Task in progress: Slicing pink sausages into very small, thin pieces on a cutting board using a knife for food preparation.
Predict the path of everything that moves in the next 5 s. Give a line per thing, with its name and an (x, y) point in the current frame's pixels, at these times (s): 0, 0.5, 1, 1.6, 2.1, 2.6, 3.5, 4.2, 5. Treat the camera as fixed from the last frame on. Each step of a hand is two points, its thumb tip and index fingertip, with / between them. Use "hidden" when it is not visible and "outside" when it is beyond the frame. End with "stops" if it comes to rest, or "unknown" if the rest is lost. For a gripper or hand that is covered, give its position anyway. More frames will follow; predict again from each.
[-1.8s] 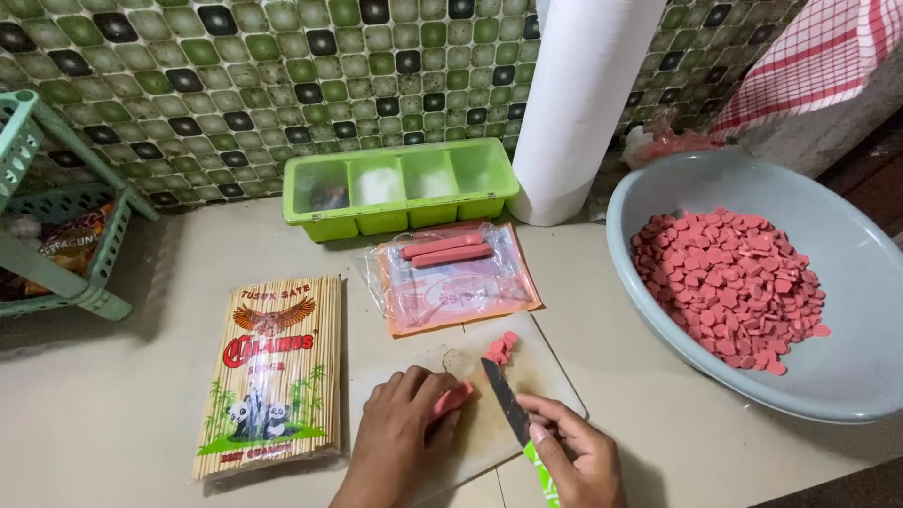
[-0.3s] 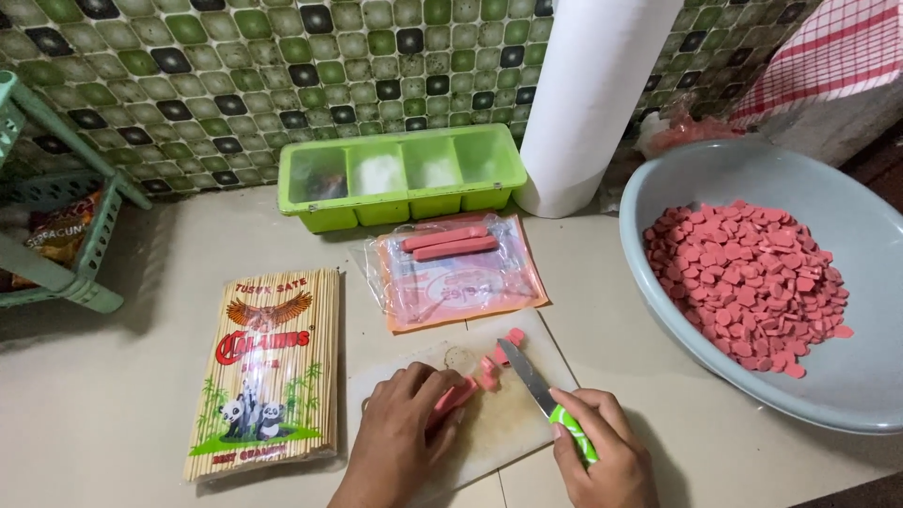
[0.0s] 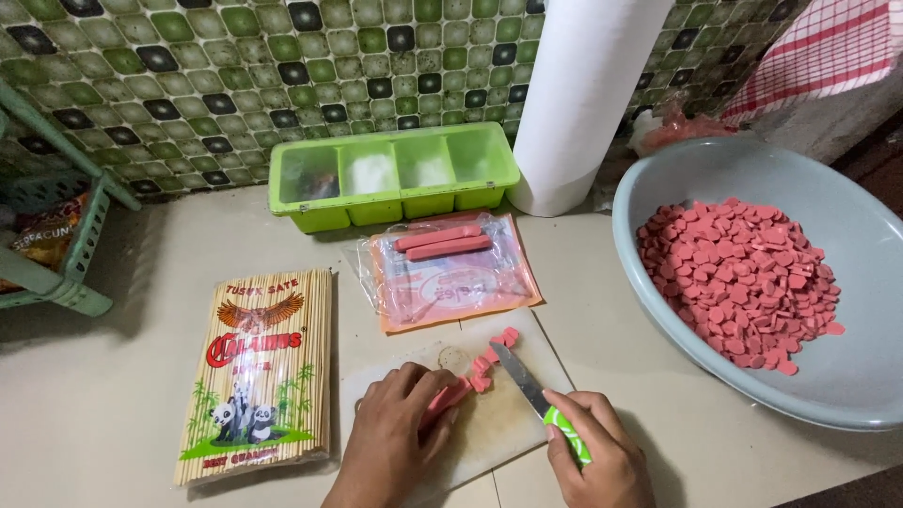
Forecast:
green-handled knife: (543, 406) (537, 415) (533, 438) (545, 415) (545, 418) (515, 431) (511, 433) stops
small bunch of pink sausage slices: (491, 358) (496, 355) (499, 349) (507, 337) stops
right hand: (557, 428)/(548, 394) (554, 436)/(542, 404) (562, 464)/(538, 430) (569, 439)/(550, 409) (560, 448)/(545, 397) (537, 449)/(516, 424) (539, 464)/(511, 433) stops

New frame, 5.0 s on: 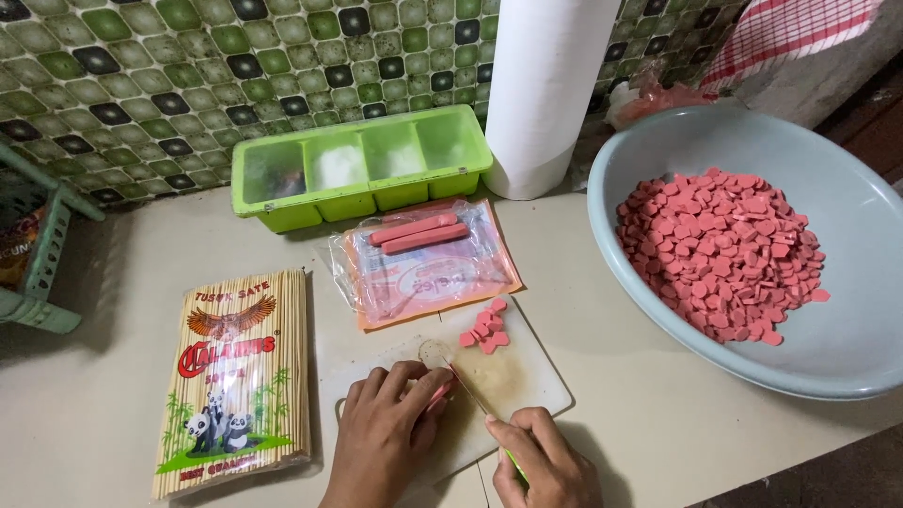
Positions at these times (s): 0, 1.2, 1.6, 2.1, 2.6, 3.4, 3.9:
green-handled knife: (490, 421) (500, 420) (513, 423) (513, 418) (502, 427) (491, 432) (488, 431)
left hand: (439, 400)/(448, 375) (437, 402)/(457, 370) (446, 412)/(434, 374) (434, 411)/(429, 387) (430, 425)/(441, 377) (436, 408)/(448, 379) (437, 406)/(447, 378)
right hand: (519, 457)/(491, 423) (525, 456)/(499, 420) (537, 456)/(513, 422) (542, 454)/(516, 419) (528, 458)/(504, 425) (528, 483)/(493, 434) (525, 478)/(493, 435)

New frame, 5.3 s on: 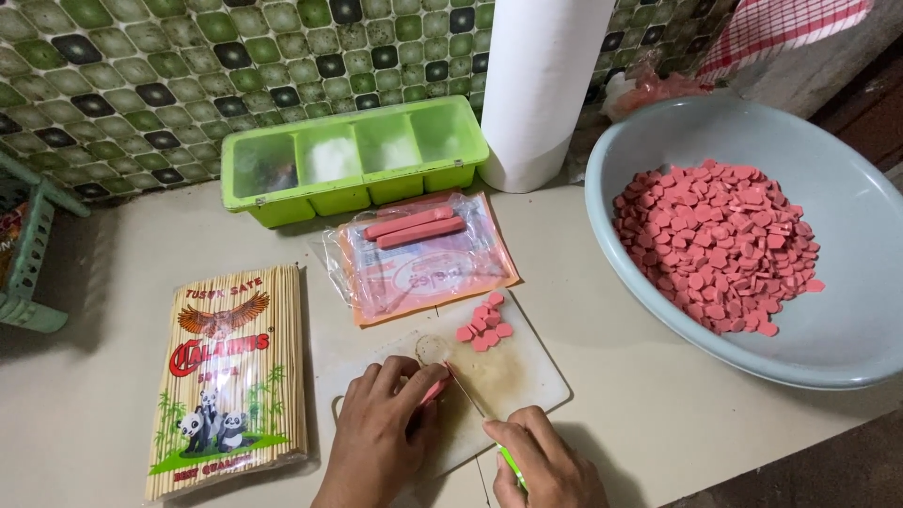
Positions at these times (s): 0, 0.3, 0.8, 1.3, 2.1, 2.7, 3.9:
green-handled knife: (487, 425) (487, 425) (488, 424) (500, 418) (506, 419) (501, 416) (488, 428)
left hand: (434, 399)/(445, 370) (432, 401)/(445, 370) (429, 403)/(444, 370) (425, 407)/(443, 371) (431, 412)/(426, 384) (429, 413)/(440, 378) (436, 402)/(443, 376)
right hand: (522, 471)/(492, 429) (523, 467)/(491, 427) (523, 469)/(491, 428) (522, 449)/(505, 413) (533, 449)/(506, 418) (530, 446)/(503, 414) (522, 468)/(491, 429)

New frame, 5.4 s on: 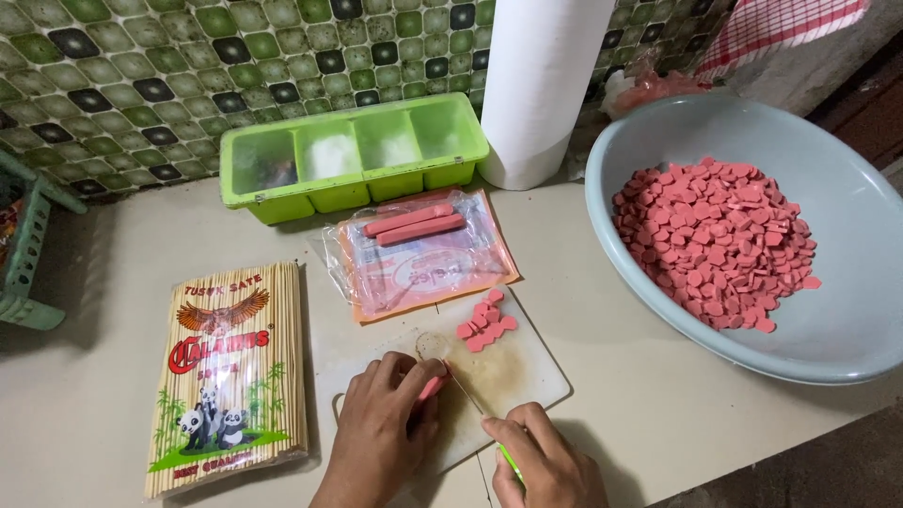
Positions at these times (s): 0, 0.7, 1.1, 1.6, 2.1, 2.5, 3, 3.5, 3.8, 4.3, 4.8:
green-handled knife: (484, 422) (485, 421) (491, 416) (493, 420) (500, 418) (507, 404) (514, 404) (490, 424) (494, 422) (489, 428) (488, 429)
right hand: (523, 464)/(489, 425) (516, 458)/(487, 424) (516, 452)/(492, 420) (521, 449)/(494, 416) (529, 445)/(500, 415) (536, 434)/(511, 404) (529, 438)/(519, 390) (508, 457)/(493, 420) (515, 455)/(495, 419) (522, 462)/(490, 424) (527, 468)/(488, 429)

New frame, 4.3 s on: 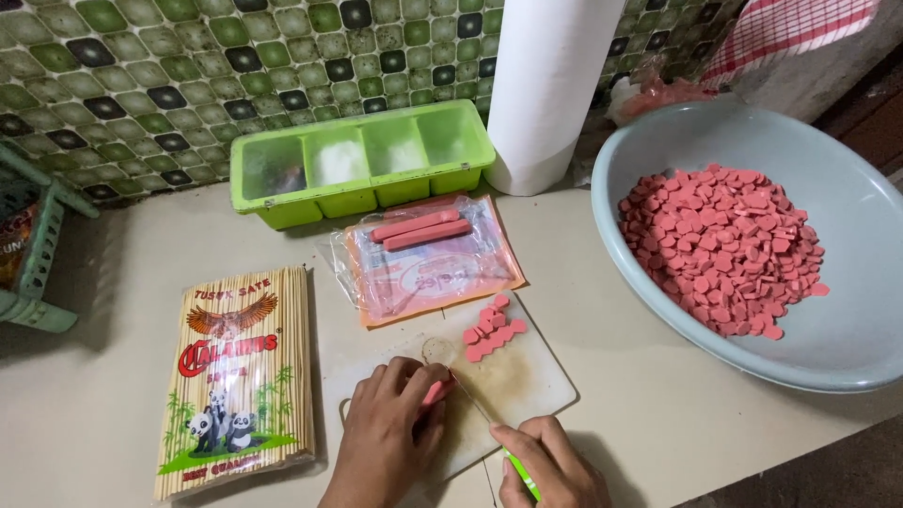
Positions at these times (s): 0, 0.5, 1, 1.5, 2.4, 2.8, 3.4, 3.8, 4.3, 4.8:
green-handled knife: (495, 433) (494, 434) (493, 432) (492, 431) (496, 429) (495, 432) (502, 424) (509, 423) (512, 414) (511, 423)
right hand: (529, 468)/(497, 430) (533, 474)/(494, 434) (532, 470)/(492, 433) (531, 469)/(492, 429) (521, 462)/(494, 425) (530, 470)/(495, 429) (526, 448)/(500, 421) (534, 449)/(508, 422) (541, 440)/(513, 409) (531, 450)/(510, 419)

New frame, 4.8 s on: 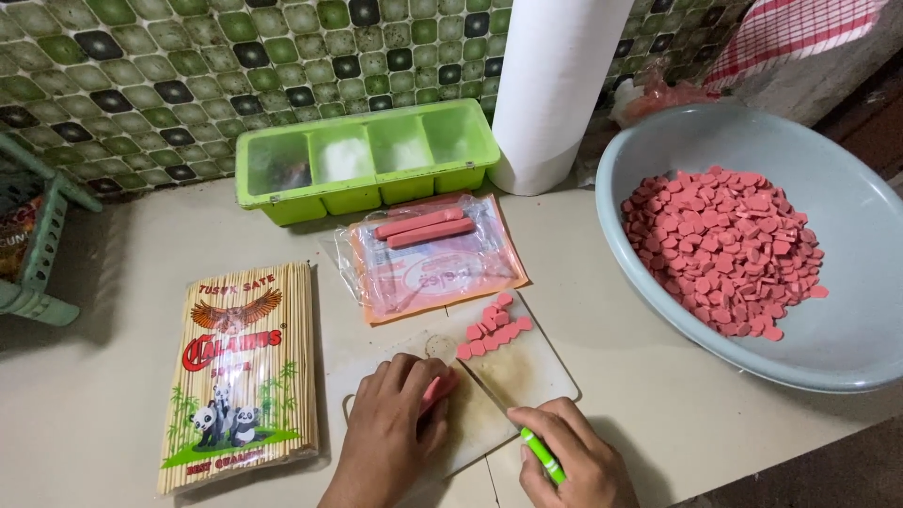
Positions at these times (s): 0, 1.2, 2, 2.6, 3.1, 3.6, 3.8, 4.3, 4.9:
green-handled knife: (514, 419) (494, 429) (492, 430) (495, 426) (500, 425) (510, 424) (518, 425) (509, 434) (495, 436)
right hand: (533, 446)/(513, 415) (531, 474)/(494, 428) (525, 472)/(492, 430) (517, 463)/(493, 424) (522, 454)/(499, 421) (534, 457)/(510, 422) (543, 459)/(519, 420) (536, 466)/(508, 427) (528, 474)/(495, 434)

